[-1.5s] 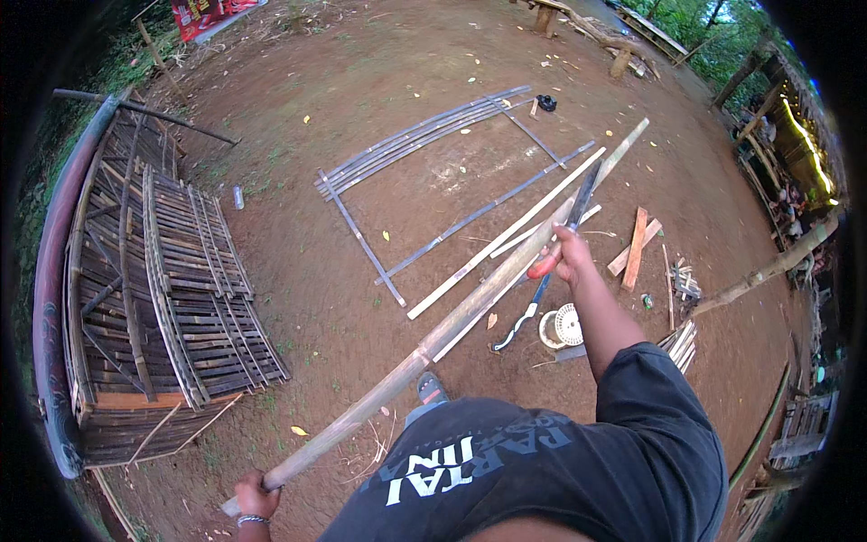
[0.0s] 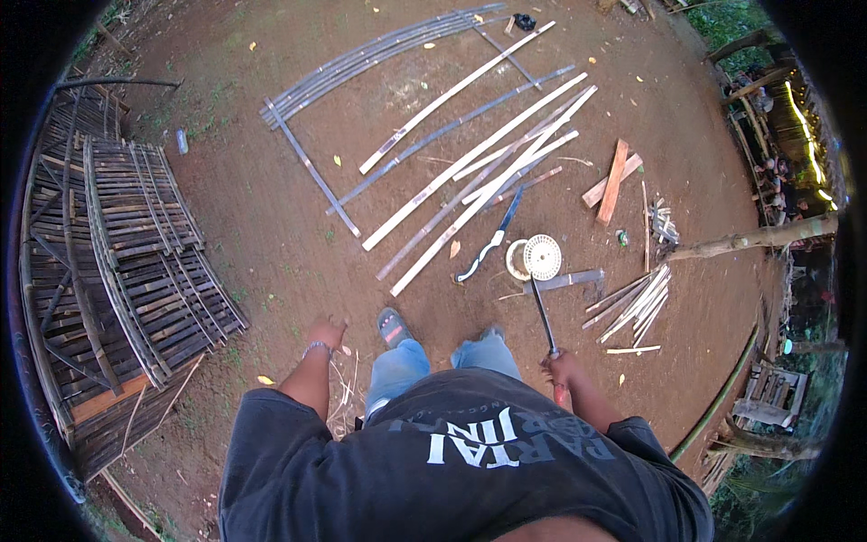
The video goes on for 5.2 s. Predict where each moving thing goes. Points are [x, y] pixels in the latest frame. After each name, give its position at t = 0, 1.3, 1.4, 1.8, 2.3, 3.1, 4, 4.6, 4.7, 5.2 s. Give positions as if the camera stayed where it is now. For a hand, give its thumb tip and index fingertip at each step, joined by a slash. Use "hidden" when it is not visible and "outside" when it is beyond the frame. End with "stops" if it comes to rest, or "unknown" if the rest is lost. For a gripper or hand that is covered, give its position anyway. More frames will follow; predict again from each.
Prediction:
machete with curved reddish wooden handle: [547, 332] [535, 289] [531, 274] [556, 239] [577, 260] [401, 505] [409, 466] [398, 502] [396, 500] [391, 514]
long split bamboo strip: [490, 194] [505, 193] [519, 188] [593, 199] [631, 235] outside outside outside outside outside
left hand: [349, 324]/[332, 317] [436, 293]/[431, 286] [443, 300]/[438, 289] [468, 352]/[462, 342] [452, 417]/[438, 408] unknown
right hand: [539, 363]/[545, 363] [533, 314]/[539, 313] [526, 300]/[530, 302] [544, 239]/[537, 241] [553, 283]/[546, 275] [429, 517]/[429, 509] [446, 471]/[438, 464] [440, 504]/[432, 496] [437, 502]/[429, 493] [417, 513]/[412, 504]

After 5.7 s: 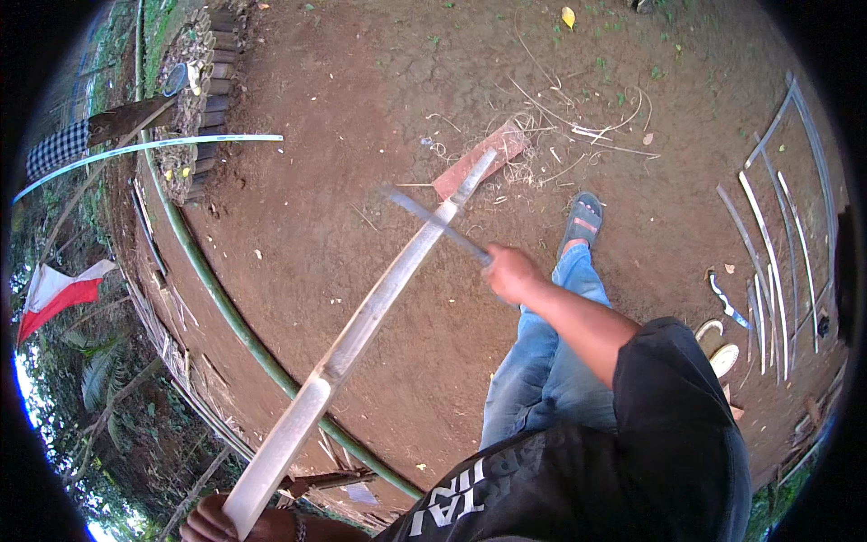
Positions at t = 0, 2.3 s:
machete with curved reddish wooden handle: [454, 236] [511, 182]
right hand: [489, 274]/[488, 262] [517, 220]/[523, 217]

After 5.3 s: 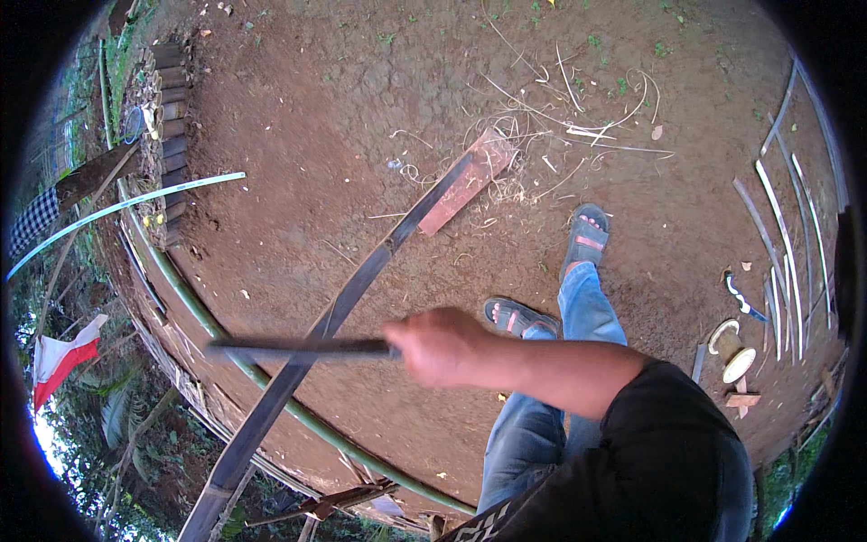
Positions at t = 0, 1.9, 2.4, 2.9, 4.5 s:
machete with curved reddish wooden handle: [332, 350] [501, 175] [540, 205] [544, 207] [442, 302]
long split bamboo strip: [305, 355] hidden hidden hidden [308, 537]
right hand: [419, 339]/[410, 329] [527, 208]/[525, 203] [550, 225]/[551, 218] [575, 265]/[579, 246] [502, 358]/[499, 339]

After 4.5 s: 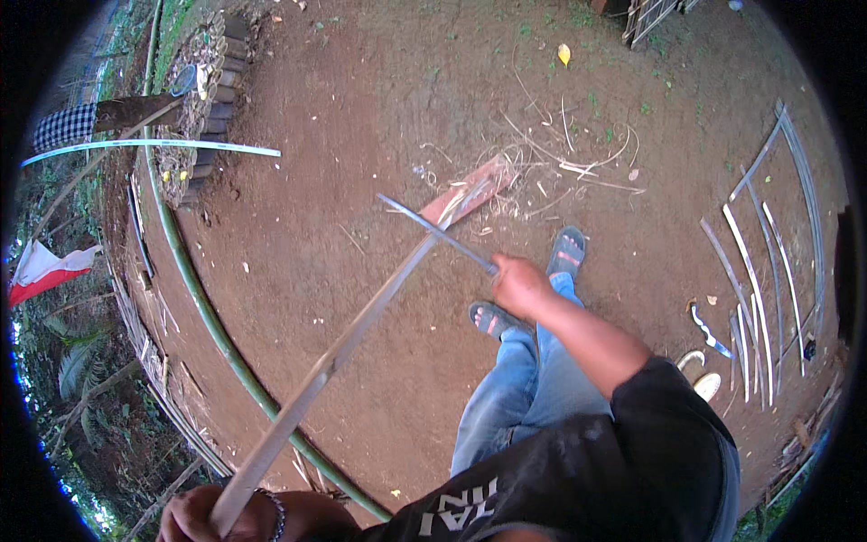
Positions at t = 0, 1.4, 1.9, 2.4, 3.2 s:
machete with curved reddish wooden handle: [454, 244] [497, 191] [513, 194] [540, 225] [435, 267]
long split bamboo strip: [325, 369] hidden hidden hidden [339, 384]
right hand: [493, 293]/[491, 280] [520, 215]/[517, 209] [532, 217]/[533, 213] [542, 270]/[546, 264] [469, 332]/[471, 316]

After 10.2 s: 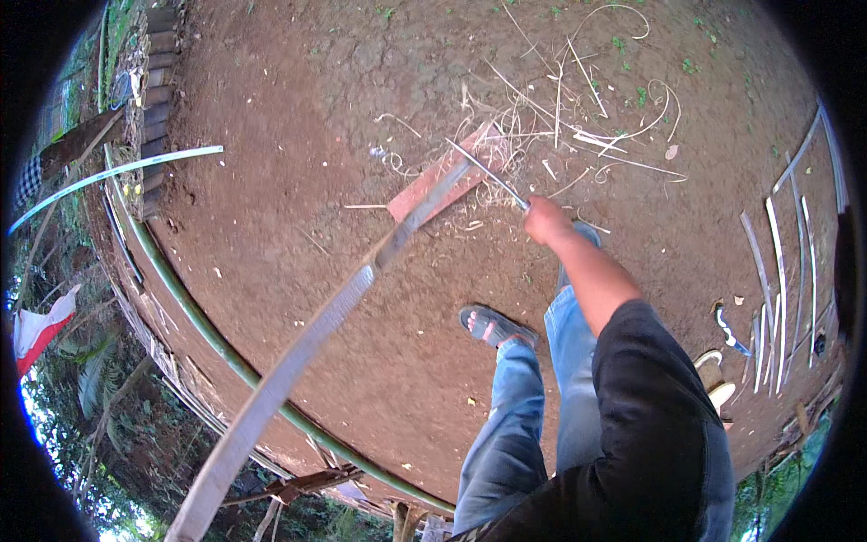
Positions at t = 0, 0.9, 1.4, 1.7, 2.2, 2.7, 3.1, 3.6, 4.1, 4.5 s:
machete with curved reddish wooden handle: [499, 182] [521, 187] [556, 254] outside hidden hidden hidden hidden hidden hidden
right hand: [520, 220]/[518, 210] [525, 225]/[530, 227] [550, 360]/[570, 330] outside unknown

